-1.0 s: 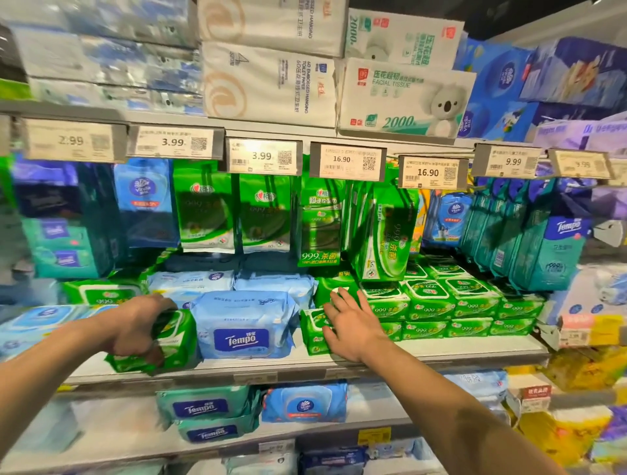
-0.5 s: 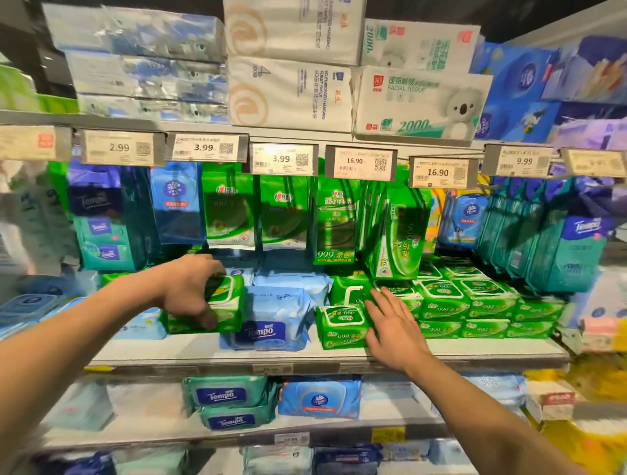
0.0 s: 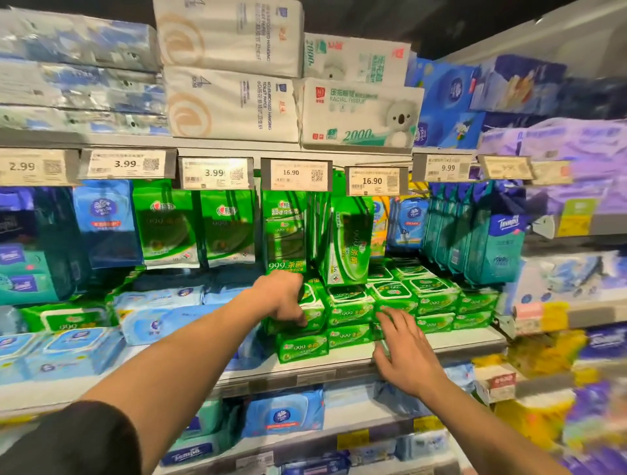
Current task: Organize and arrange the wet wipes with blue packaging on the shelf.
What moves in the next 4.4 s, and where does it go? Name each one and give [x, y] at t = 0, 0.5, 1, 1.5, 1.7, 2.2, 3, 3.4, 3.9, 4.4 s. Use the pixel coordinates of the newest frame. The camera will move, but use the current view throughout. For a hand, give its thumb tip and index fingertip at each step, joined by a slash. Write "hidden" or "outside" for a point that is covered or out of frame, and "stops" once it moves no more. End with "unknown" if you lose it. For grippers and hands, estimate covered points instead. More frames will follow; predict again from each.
large light blue Tempo wipes pack: [243, 345] [243, 345] [212, 340] [216, 337] [220, 337] [240, 334] [252, 336] stops
left hand: [308, 326]/[295, 296] [315, 332]/[304, 304] [225, 323]/[219, 300] [57, 370]/[66, 344] [49, 370]/[70, 344] [72, 367]/[82, 343] [11, 374]/[25, 339] outside outside outside
right hand: [377, 342]/[378, 314] [352, 349]/[354, 319] [239, 346]/[253, 298] [173, 368]/[171, 308] [178, 362]/[176, 309] [203, 357]/[202, 305] [108, 377]/[110, 318] [2, 390]/[27, 333] [42, 377]/[69, 322] [48, 375]/[74, 324]

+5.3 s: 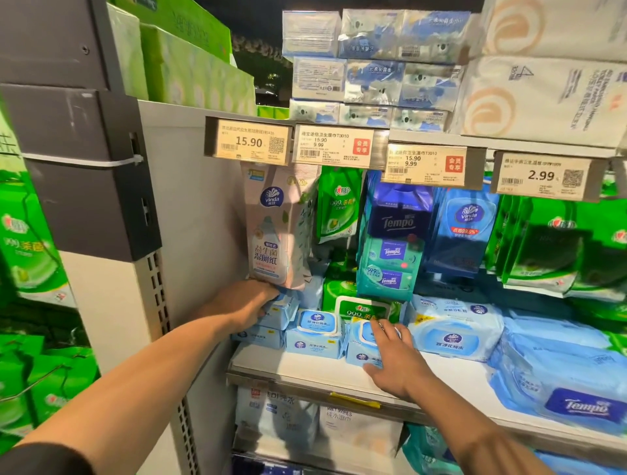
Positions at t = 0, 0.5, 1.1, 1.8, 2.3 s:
small blue Vinda wipes pack: [272, 309] [273, 309] [276, 312] [273, 316] [294, 318]
small blue Vinda wipes pack: [370, 343] [370, 345] [324, 312] [310, 312] [314, 313]
left hand: [274, 308]/[269, 309] [275, 317]/[272, 299] [292, 345]/[276, 297] [298, 351]/[279, 295] [327, 352]/[291, 293]
right hand: [363, 360]/[372, 314] [364, 363]/[366, 321] [322, 336]/[325, 293] [312, 330]/[312, 290] [320, 356]/[316, 296]

